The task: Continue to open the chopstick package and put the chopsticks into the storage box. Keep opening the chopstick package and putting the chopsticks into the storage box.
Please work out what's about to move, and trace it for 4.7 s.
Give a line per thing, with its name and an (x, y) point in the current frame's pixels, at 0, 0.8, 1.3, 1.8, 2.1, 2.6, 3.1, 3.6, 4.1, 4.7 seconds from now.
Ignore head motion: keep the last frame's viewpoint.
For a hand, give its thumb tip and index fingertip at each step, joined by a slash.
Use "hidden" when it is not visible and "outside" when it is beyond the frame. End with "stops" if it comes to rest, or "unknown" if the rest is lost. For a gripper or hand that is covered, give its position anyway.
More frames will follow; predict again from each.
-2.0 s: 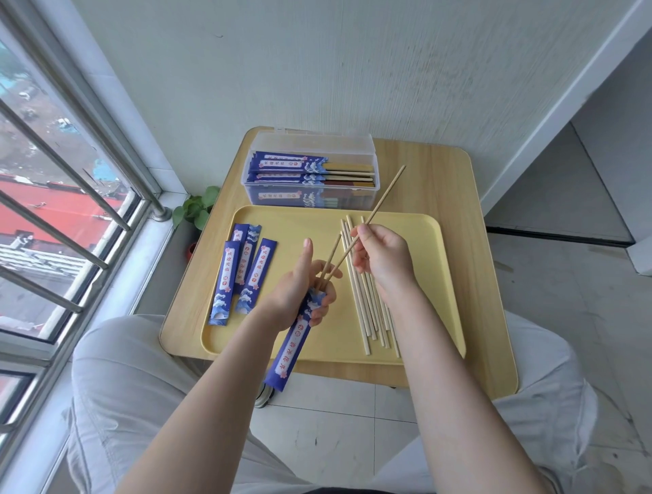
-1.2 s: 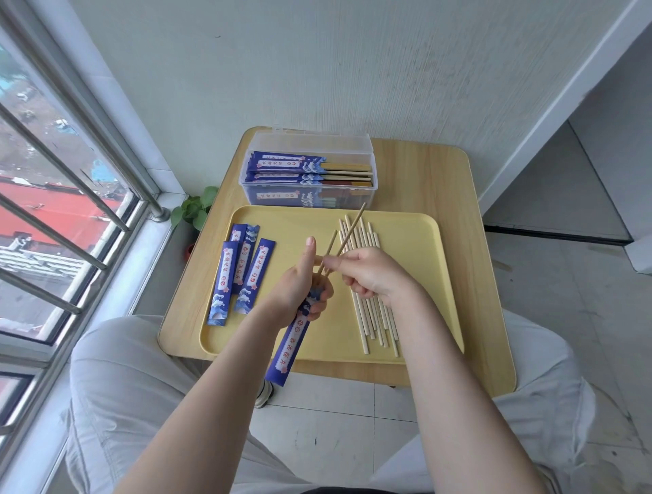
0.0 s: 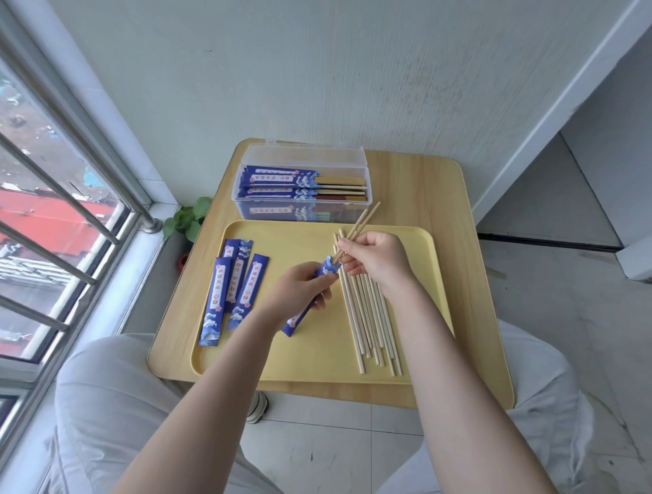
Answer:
blue paper chopstick sleeve: (309, 297) (306, 309) (306, 309) (301, 302) (300, 243) (290, 175) (281, 173) (282, 176) stops
blue paper chopstick sleeve: (249, 291) (249, 291) (249, 291) (249, 291) (249, 291) hidden hidden hidden hidden (297, 304)
wooden chopstick: (334, 259) (334, 268) (331, 267) (332, 260) (323, 234) (321, 176) (313, 175) (314, 178) hidden hidden
wooden chopstick: (337, 258) (341, 266) (335, 267) (335, 261) (325, 236) (321, 179) (313, 178) (314, 180) hidden hidden
left hand: (334, 274)/(331, 285) (330, 275)/(331, 290) (329, 271)/(329, 288) (329, 267)/(328, 276) (319, 248)/(318, 234) (305, 176)/(309, 163) (300, 185)/(284, 172) (303, 189)/(287, 173) (264, 265)/(260, 256) (293, 272)/(290, 268)
right hand: (340, 243)/(344, 253) (362, 223)/(360, 223) (360, 222)/(352, 213) (365, 218)/(355, 209) (367, 203)/(361, 201) (366, 179)/(364, 179) (359, 170)/(358, 174) (334, 175)/(332, 173) (315, 251)/(313, 255) (312, 280)/(308, 282)

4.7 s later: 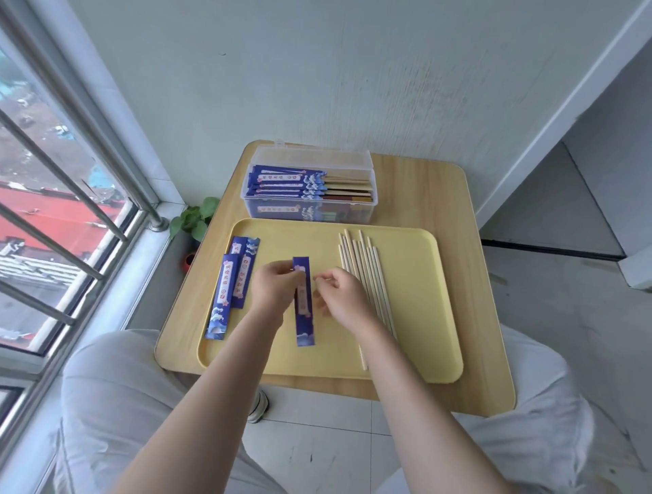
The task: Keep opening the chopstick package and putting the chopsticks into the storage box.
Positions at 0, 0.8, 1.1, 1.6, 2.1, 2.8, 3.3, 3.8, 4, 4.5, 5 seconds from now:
blue paper chopstick sleeve: (303, 300) (329, 289) (310, 314) (309, 311) (309, 314) (319, 292) (300, 290) (310, 296) (318, 311) (308, 327) (303, 338)
wooden chopstick: hidden hidden hidden hidden (337, 290) (344, 276) (401, 236) (396, 247) (349, 266) (301, 284) (299, 290)
left hand: (299, 269)/(296, 266) (341, 289)/(342, 278) (319, 288)/(322, 299) (310, 283)/(318, 291) (314, 286)/(320, 293) (318, 261)/(337, 265) (306, 293)/(310, 289) (319, 299)/(324, 291) (336, 295)/(337, 294) (314, 277)/(316, 295) (304, 284)/(315, 291)
right hand: (318, 278)/(314, 280) (343, 267)/(349, 290) (365, 280)/(365, 289) (346, 298)/(355, 300) (335, 288)/(339, 287) (349, 278)/(338, 274) (406, 230)/(399, 232) (404, 243)/(395, 245) (352, 258)/(346, 258) (357, 280)/(364, 282) (353, 292)/(352, 290)

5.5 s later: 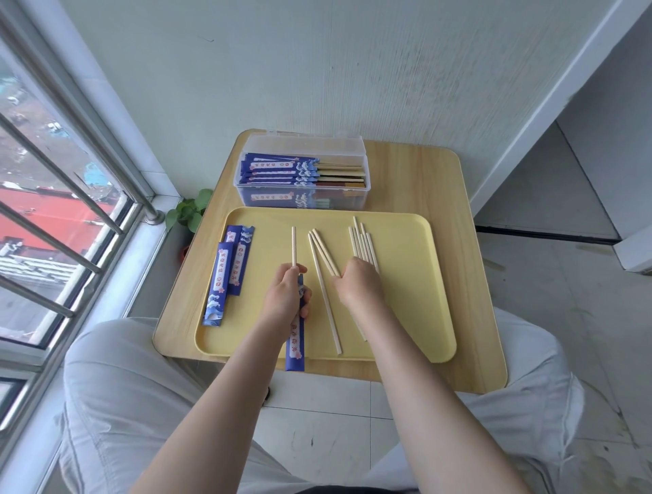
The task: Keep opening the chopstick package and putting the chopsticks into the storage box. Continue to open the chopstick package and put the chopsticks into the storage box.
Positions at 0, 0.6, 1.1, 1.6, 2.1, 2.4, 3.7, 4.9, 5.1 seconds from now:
blue paper chopstick sleeve: (295, 324) (299, 324) (301, 321) (301, 321) (294, 229) (309, 156) (280, 168) (278, 178) (278, 178)
blue paper chopstick sleeve: (219, 283) (219, 283) (219, 283) (219, 283) (219, 283) hidden hidden (255, 254) (243, 244)
wooden chopstick: (294, 281) (308, 275) (317, 270) (322, 268) (318, 214) (343, 154) (310, 167) hidden hidden
wooden chopstick: (340, 280) (361, 216) (347, 222) (326, 261) (321, 217) (345, 159) (310, 171) hidden hidden
wooden chopstick: (325, 293) (325, 293) (325, 293) (325, 293) (325, 293) (325, 293) (325, 293) (337, 287) (337, 286)
left hand: (295, 270)/(307, 275) (310, 266)/(318, 277) (317, 262)/(327, 277) (322, 256)/(332, 277) (329, 194)/(318, 222) (296, 160)/(285, 149) (287, 174)/(283, 164) (263, 260)/(249, 242) (246, 245)/(251, 243)
right hand: (336, 273)/(345, 276) (365, 216)/(362, 211) (346, 229)/(344, 227) (336, 230)/(338, 243) (349, 186)/(344, 201) (391, 156)/(379, 161) (325, 175)/(334, 177) (327, 256)/(339, 250) (323, 244)/(329, 243)

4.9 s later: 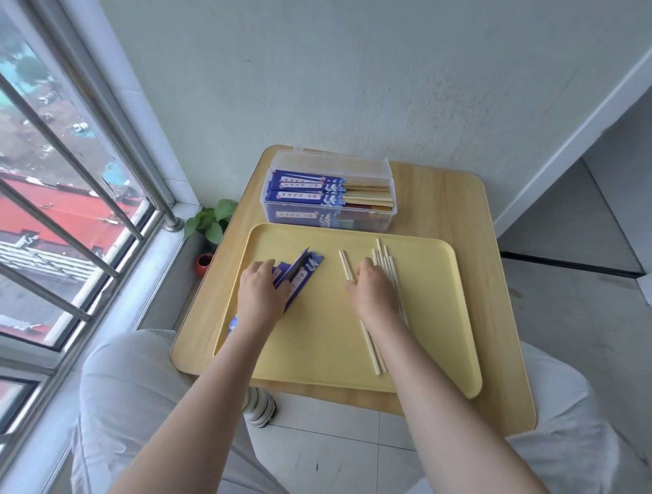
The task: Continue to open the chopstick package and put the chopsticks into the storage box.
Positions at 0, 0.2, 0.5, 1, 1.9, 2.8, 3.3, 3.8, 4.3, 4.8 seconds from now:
blue paper chopstick sleeve: (283, 277) (273, 266) (274, 262) (253, 254) (318, 272) (316, 338) (320, 341) (322, 351) (325, 357) (332, 356)
wooden chopstick: (363, 309) (363, 307) (361, 304) (359, 306) (366, 311) (362, 312) (364, 298) (397, 253) (402, 262) (410, 261)
left hand: (285, 278)/(271, 259) (269, 263)/(273, 261) (271, 260)/(263, 256) (250, 242)/(253, 258) (309, 255)/(316, 262) (312, 280)/(325, 307) (313, 288)/(333, 306) (323, 300)/(333, 322) (338, 306)/(347, 337) (345, 306)/(355, 337)
right hand: (349, 279)/(361, 273) (348, 267)/(353, 266) (338, 270)/(338, 268) (335, 278)/(334, 280) (341, 278)/(342, 281) (364, 311)/(366, 316) (354, 293)/(365, 291) (387, 250)/(382, 255) (411, 254)/(397, 262) (412, 254)/(405, 258)

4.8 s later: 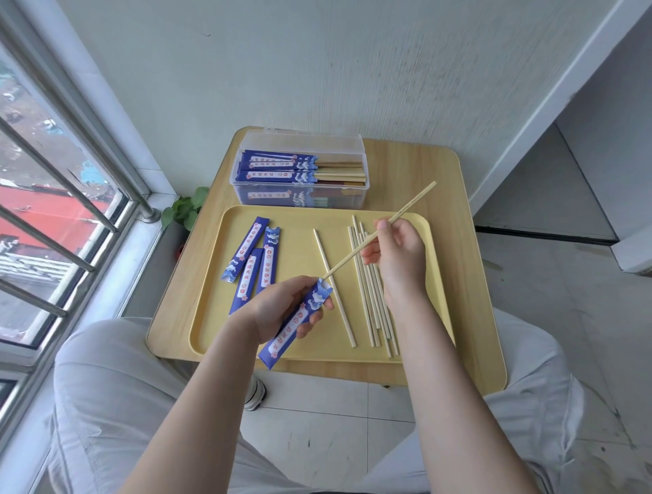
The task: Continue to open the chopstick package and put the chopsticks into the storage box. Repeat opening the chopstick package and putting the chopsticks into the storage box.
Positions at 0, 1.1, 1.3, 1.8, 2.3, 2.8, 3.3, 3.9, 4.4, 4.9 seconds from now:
blue paper chopstick sleeve: (295, 324) (298, 328) (289, 319) (288, 322) (291, 317) (301, 278) (294, 307) (296, 321) (295, 311) (293, 291)
wooden chopstick: (379, 231) (324, 278) (286, 274) (281, 281) (285, 275) (271, 249) (301, 259) (321, 284) (318, 268) (315, 252)
wooden chopstick: (334, 287) (334, 287) (330, 290) (319, 298) (312, 289) (308, 241) (381, 246) (373, 247) (323, 265) (319, 253)
left hand: (319, 281)/(330, 311) (320, 274)/(334, 294) (295, 266)/(307, 280) (300, 274)/(302, 285) (312, 275)/(308, 283) (307, 232)/(309, 236) (293, 236)/(318, 280) (318, 253)/(325, 306) (319, 240)/(320, 287) (316, 226)/(317, 275)
right hand: (382, 225)/(375, 230) (337, 254)/(339, 279) (331, 293)/(337, 293) (324, 295)/(337, 297) (313, 293)/(319, 295) (325, 261)/(323, 244) (401, 242)/(386, 241) (383, 236)/(367, 239) (324, 274)/(324, 282) (325, 233)/(320, 242)

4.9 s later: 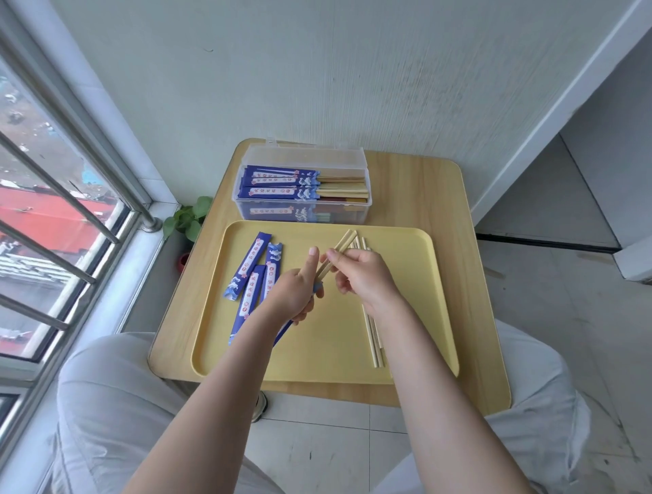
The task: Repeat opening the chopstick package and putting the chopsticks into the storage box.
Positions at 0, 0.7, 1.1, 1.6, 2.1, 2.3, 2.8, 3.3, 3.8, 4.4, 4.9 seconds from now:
blue paper chopstick sleeve: (295, 311) (297, 170) (281, 177) stops
blue paper chopstick sleeve: (271, 273) (271, 273) (271, 273) (271, 273) (269, 275) (275, 272) (277, 264) (296, 297) (298, 312) (298, 324) (295, 333)
wooden chopstick: (318, 273) (328, 171) (311, 173) hidden hidden hidden hidden hidden hidden hidden hidden
wooden chopstick: (322, 274) (329, 173) (311, 175) hidden hidden hidden hidden hidden hidden hidden hidden
wooden chopstick: hidden hidden hidden hidden hidden hidden hidden (363, 304) (354, 310) (365, 255) (382, 249)
left hand: (318, 246)/(320, 295) (305, 196)/(292, 165) (299, 192)/(284, 174) (274, 201)/(270, 207) (261, 276)/(263, 265) (256, 282)/(263, 268) (280, 252)/(271, 263) (304, 285)/(307, 277) (311, 293)/(314, 293) (309, 286)/(322, 312) (307, 297)/(313, 325)
right hand: (327, 252)/(323, 263) (345, 167)/(346, 174) (372, 173)/(376, 168) (342, 199)/(332, 196) (265, 302)/(277, 271) (273, 296)/(289, 282) (298, 294)/(295, 301) (363, 292)/(367, 283) (352, 299)/(356, 295) (364, 255)/(359, 251) (383, 247)/(379, 244)

